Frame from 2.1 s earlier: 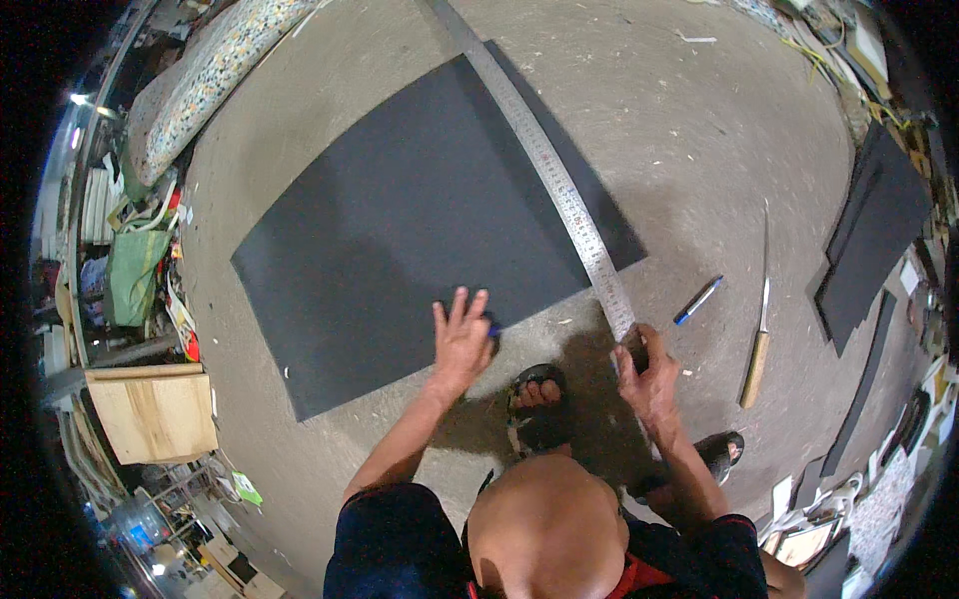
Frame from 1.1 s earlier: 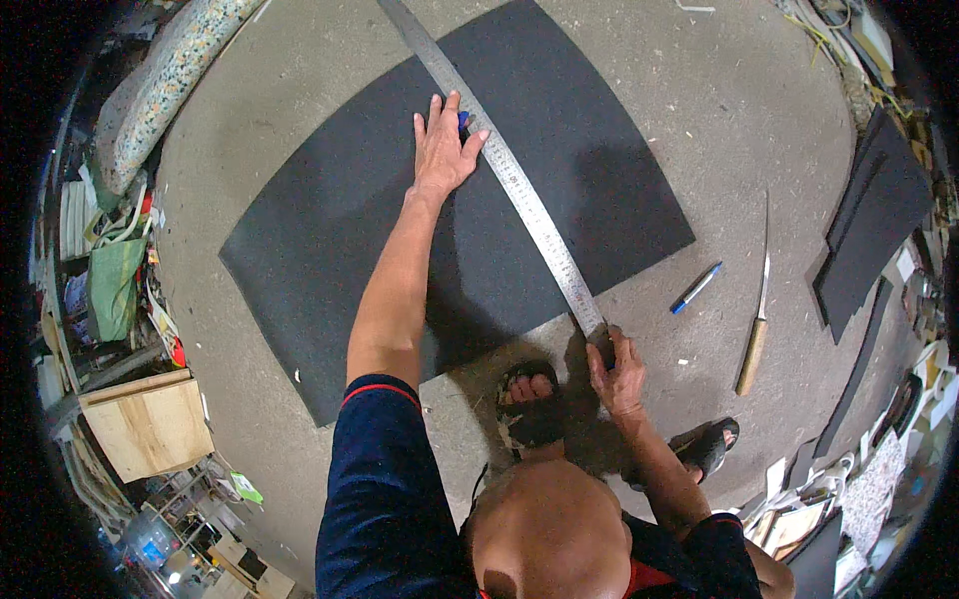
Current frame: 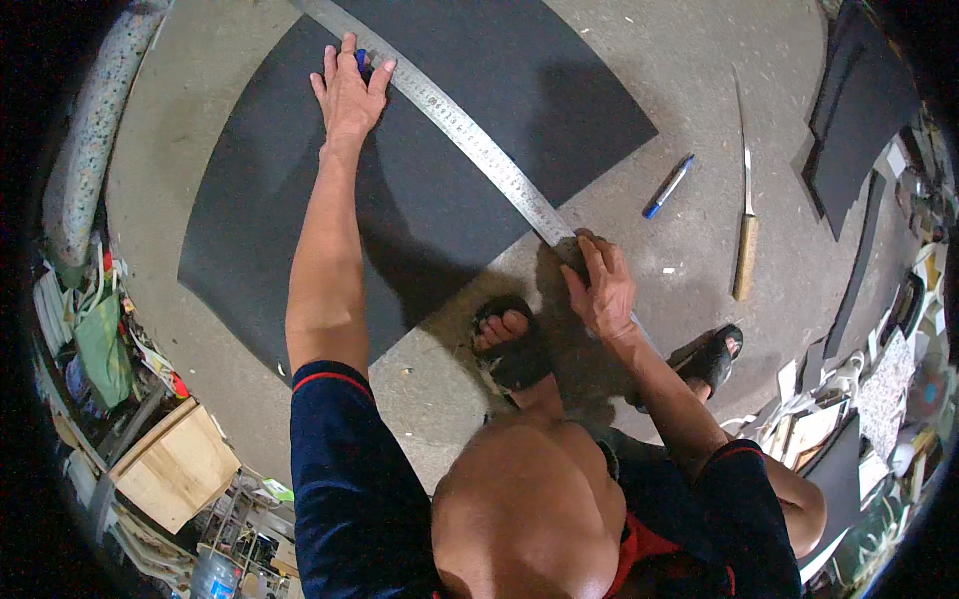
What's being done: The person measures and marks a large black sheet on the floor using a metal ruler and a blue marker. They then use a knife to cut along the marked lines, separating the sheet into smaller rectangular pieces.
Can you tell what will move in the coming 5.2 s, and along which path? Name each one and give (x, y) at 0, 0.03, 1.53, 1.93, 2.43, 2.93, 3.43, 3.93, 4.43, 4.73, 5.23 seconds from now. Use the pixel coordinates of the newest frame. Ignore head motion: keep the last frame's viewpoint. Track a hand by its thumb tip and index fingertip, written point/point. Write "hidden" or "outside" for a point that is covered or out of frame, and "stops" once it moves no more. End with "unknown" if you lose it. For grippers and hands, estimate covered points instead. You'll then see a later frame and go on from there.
long metal ruler: (457, 126) (457, 128) (450, 111) (450, 113) (473, 136) (470, 132) (434, 83) (429, 81) (430, 84) (442, 93) (450, 118)
long knife with wooden handle: (748, 199) (748, 199) (748, 199) (748, 199) (747, 192) (756, 156) (410, 61) (411, 47) (409, 51) (392, 36) (512, 162)
left hand: (391, 63)/(349, 36) (391, 65)/(349, 38) (399, 67)/(352, 38) (408, 75)/(352, 37) (417, 87)/(350, 34) (415, 92)/(349, 38) (426, 95)/(359, 41) (427, 94)/(359, 42) (427, 95)/(360, 43) (425, 96)/(362, 43) (417, 96)/(347, 40)
right hand: (570, 271)/(584, 237) (570, 272)/(584, 238) (573, 270)/(586, 237) (574, 271)/(587, 240) (725, 233)/(751, 214) (727, 218)/(746, 208) (458, 114)/(468, 68) (446, 72)/(450, 80) (447, 73)/(455, 76) (425, 53)/(439, 60) (553, 203)/(556, 196)

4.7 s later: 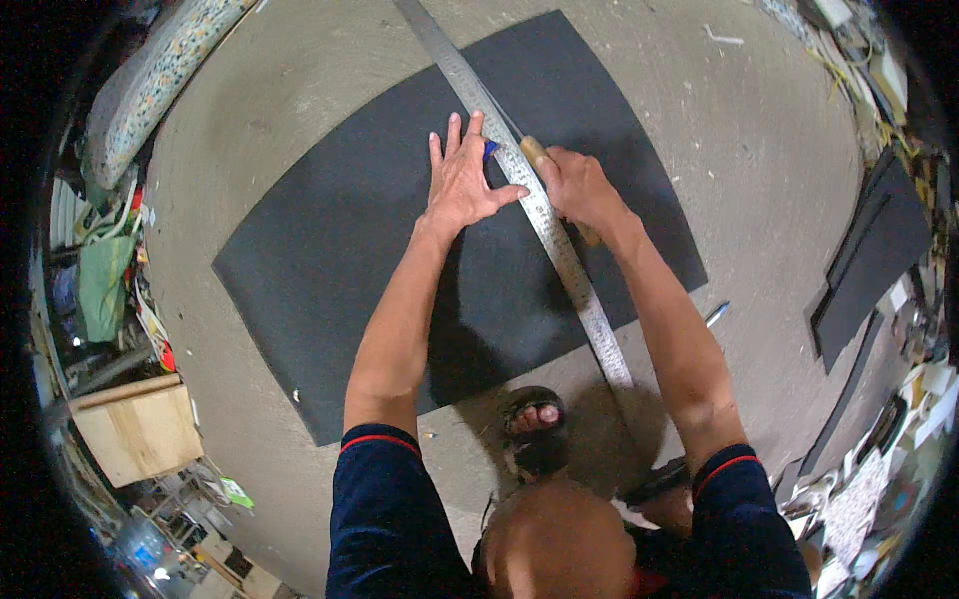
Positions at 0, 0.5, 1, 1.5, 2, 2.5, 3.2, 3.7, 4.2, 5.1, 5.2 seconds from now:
long metal ruler: (532, 195) (532, 220) (535, 243) (539, 248) (539, 248) (539, 248) (542, 253) (568, 251) (574, 162) (443, 338) (436, 345)
long knife with wooden handle: (520, 135) (583, 285) (641, 444) (778, 330) (795, 334) stops
blue and white marker pen: (715, 316) (715, 316) (715, 316) (715, 316) (715, 316) (715, 316) (715, 316) (715, 316) (715, 316) (711, 301) (691, 318)
small blue and black tool: (490, 150) (476, 147) (470, 140) (515, 250) (503, 253) (507, 254) (496, 244) (591, 211) (507, 151) (361, 370) (360, 376)
wide black rectangular piece: hidden hidden (660, 237) (660, 237) (735, 197) (898, 298) (846, 227) stops
left hand: (521, 196)/(479, 121) (513, 192)/(466, 112) (508, 183)/(465, 108) (536, 254)/(501, 206) (529, 257)/(500, 217) (525, 255)/(497, 216) (521, 249)/(492, 207) (588, 258)/(595, 206) (550, 203)/(486, 151) (390, 372)/(356, 378) (389, 376)/(356, 381)
right hand: (540, 160)/(546, 168) (607, 326)/(610, 320) (660, 476)/(660, 460) (744, 361)/(755, 353) (759, 271)/(749, 281) (859, 346)/(850, 346) (594, 387)/(617, 366) (630, 384)/(661, 375) (674, 399)/(724, 387) (669, 294)/(685, 277) (689, 307)/(699, 289)

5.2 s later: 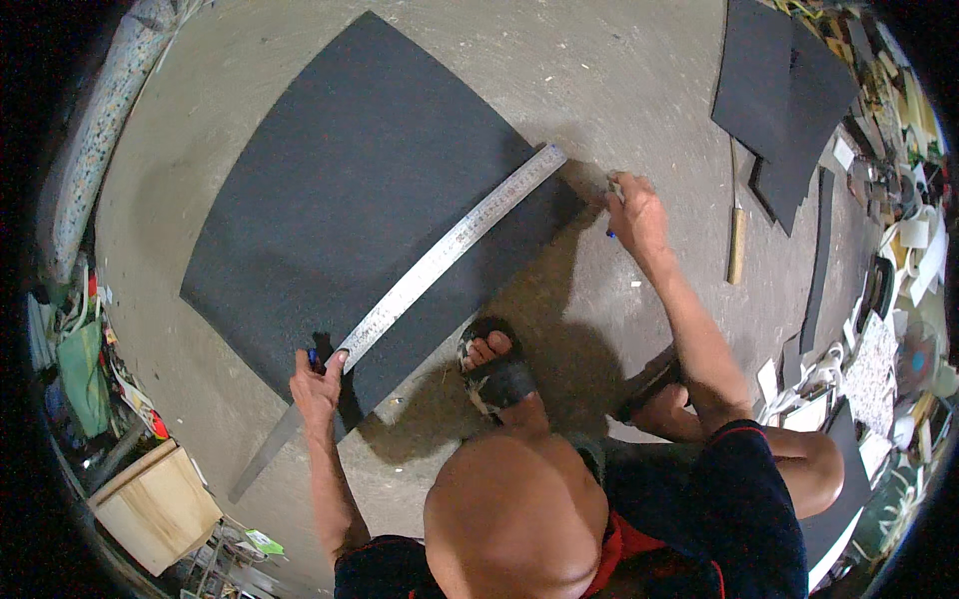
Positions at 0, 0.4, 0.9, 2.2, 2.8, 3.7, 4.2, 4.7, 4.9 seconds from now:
long metal ruler: (382, 314) (389, 318) (385, 319) (383, 318) (384, 321) (381, 324) (314, 282) (290, 210) (296, 206)
blue and white marker pen: (614, 205) (631, 208) (613, 174) (532, 157) (502, 161) (500, 162) (430, 177) (377, 116) (379, 114)
small blue and black tool: (315, 359) (320, 366) (320, 368) (320, 368) (322, 365) (321, 366) (251, 353) (228, 272) (233, 272)
left hand: (341, 352)/(313, 366) (344, 364)/(321, 370) (343, 366)/(321, 371) (342, 363)/(322, 372) (347, 359)/(323, 371) (346, 361)/(323, 369) (273, 339)/(252, 355) (242, 263)/(222, 282) (249, 264)/(232, 279)
right hand: (610, 197)/(614, 177) (638, 221)/(628, 209) (605, 184)/(606, 168) (506, 141)/(509, 159) (487, 172)/(505, 182) (491, 174)/(492, 176) (429, 205)/(411, 165) (370, 143)/(366, 105) (370, 143)/(369, 106)

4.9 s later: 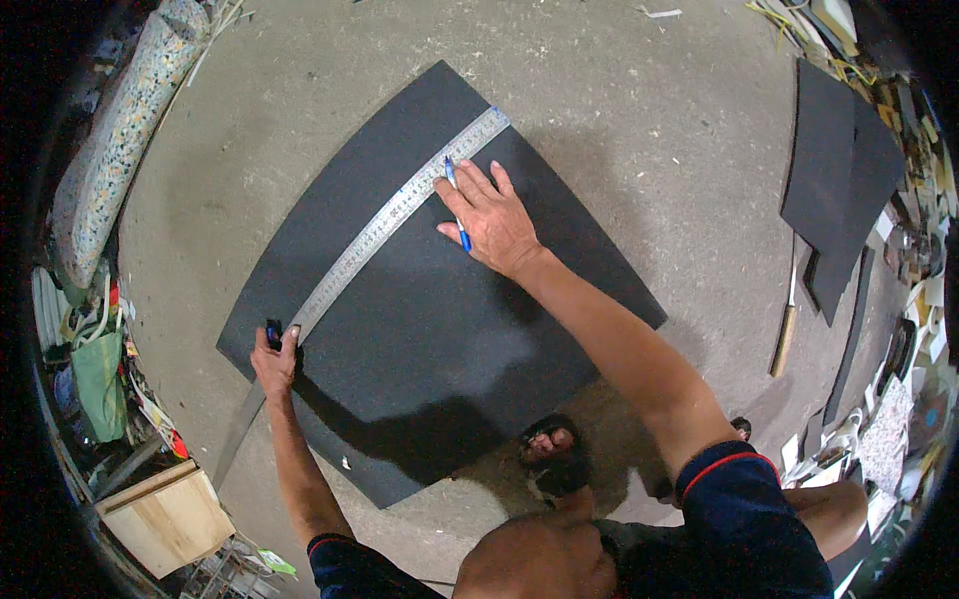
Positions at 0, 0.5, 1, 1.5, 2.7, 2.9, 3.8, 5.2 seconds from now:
long metal ruler: (345, 267) (347, 267) (345, 275) (341, 288) (334, 283) (359, 305) (528, 278) (520, 275)
blue and white marker pen: (457, 204) (458, 207) (469, 185) (450, 109) (486, 98) (500, 154) (621, 373) (625, 384)
small blue and black tool: (274, 332) (275, 334) (275, 335) (279, 335) (276, 336) (290, 347) (532, 275) (427, 207)
left hand: (293, 328)/(273, 338) (293, 329)/(273, 340) (295, 328)/(274, 341) (298, 329)/(276, 333) (294, 332)/(274, 342) (314, 342)/(290, 352) (550, 295)/(519, 256) (469, 218)/(411, 171)
right hand: (439, 226)/(439, 182) (443, 226)/(440, 184) (453, 195)/(442, 163) (427, 127)/(438, 128) (455, 111)/(450, 109) (477, 159)/(468, 135) (594, 377)/(614, 346) (603, 389)/(618, 364)

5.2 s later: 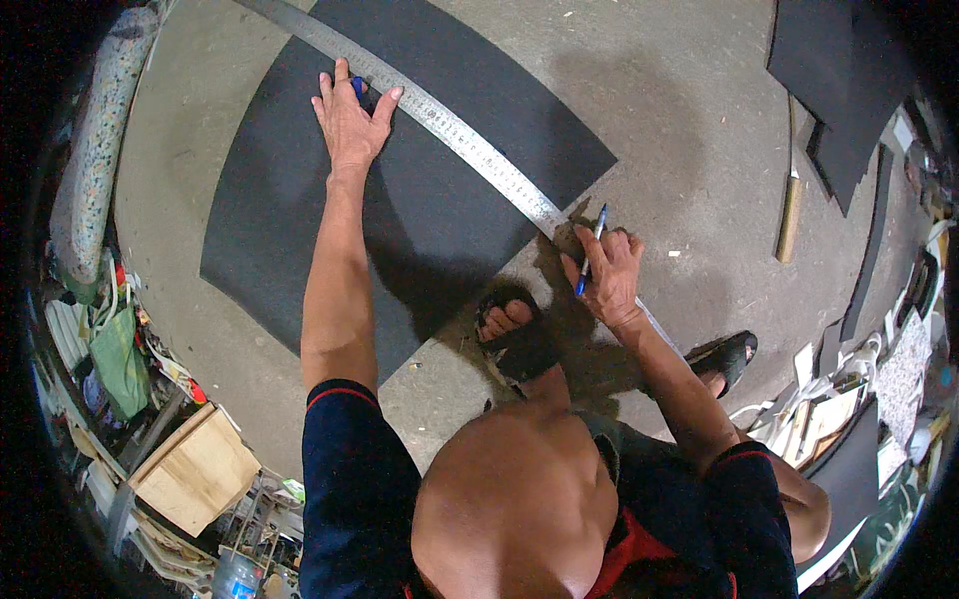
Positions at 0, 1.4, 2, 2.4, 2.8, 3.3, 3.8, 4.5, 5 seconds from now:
long metal ruler: (454, 133) (437, 123) (440, 117) (439, 119) (452, 130) (453, 129) (447, 139) (440, 119) (445, 108)
long knife with wooden handle: (793, 168) (793, 168) (793, 168) (793, 168) (793, 168) (793, 168) (793, 168) (717, 180) (417, 71)
blue and white marker pen: (592, 250) (592, 255) (594, 251) (592, 254) (593, 249) (594, 249) (623, 222) (650, 145) (650, 145)
small blue and black tool: (358, 88) (361, 96) (362, 89) (362, 90) (361, 87) (364, 87) (359, 91) (374, 90) (383, 82)
left hand: (401, 90)/(339, 61) (405, 100)/(346, 72) (411, 96)/(350, 66) (409, 98)/(346, 64) (421, 117)/(345, 61) (425, 115)/(346, 60) (407, 115)/(349, 66) (424, 120)/(367, 89) (435, 112)/(367, 70)
right hand: (569, 257)/(580, 225) (574, 261)/(583, 230) (578, 258)/(584, 227) (577, 260)/(585, 227) (575, 259)/(581, 225) (575, 259)/(582, 226) (618, 237)/(611, 195) (713, 213)/(735, 185) (462, 112)/(441, 75)

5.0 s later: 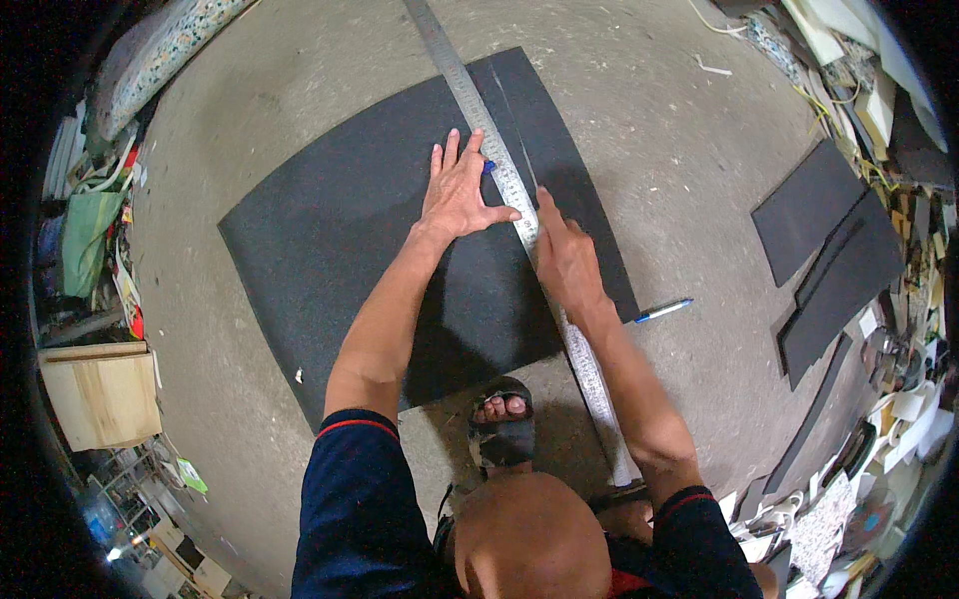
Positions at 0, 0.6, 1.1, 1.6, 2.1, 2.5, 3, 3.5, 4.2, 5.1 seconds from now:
long metal ruler: (524, 217) (518, 211) (523, 228) (515, 233) (514, 241) (527, 254) (527, 254) (527, 254) (528, 268) (547, 137)
long knife with wooden handle: (535, 183) (516, 164) (501, 138) (577, 326) (614, 443) (729, 362) (715, 360) stops
small blue and black tool: (489, 168) (487, 170) (486, 170) (469, 165) (464, 162) (496, 250) (506, 245) (468, 234) (486, 243) (750, 200)
narrow black rectangular strip: hidden hidden hidden hidden (569, 215) (569, 215) (583, 189) (840, 392) (819, 401) (819, 401)
left hand: (516, 216)/(480, 148) (513, 220)/(478, 144) (511, 219)/(480, 161) (499, 214)/(466, 133) (496, 206)/(462, 129) (523, 268)/(487, 223) (524, 264)/(494, 221) (491, 241)/(461, 196) (513, 263)/(484, 229) (731, 292)/(702, 188)
right hand: (546, 231)/(546, 194) (530, 211)/(526, 172) (510, 181)/(508, 140) (587, 375)/(584, 335) (627, 489)/(625, 457) (706, 389)/(726, 366) (601, 254)/(613, 256) (792, 414)/(785, 412) (593, 413)/(617, 388) (763, 396)/(799, 382)

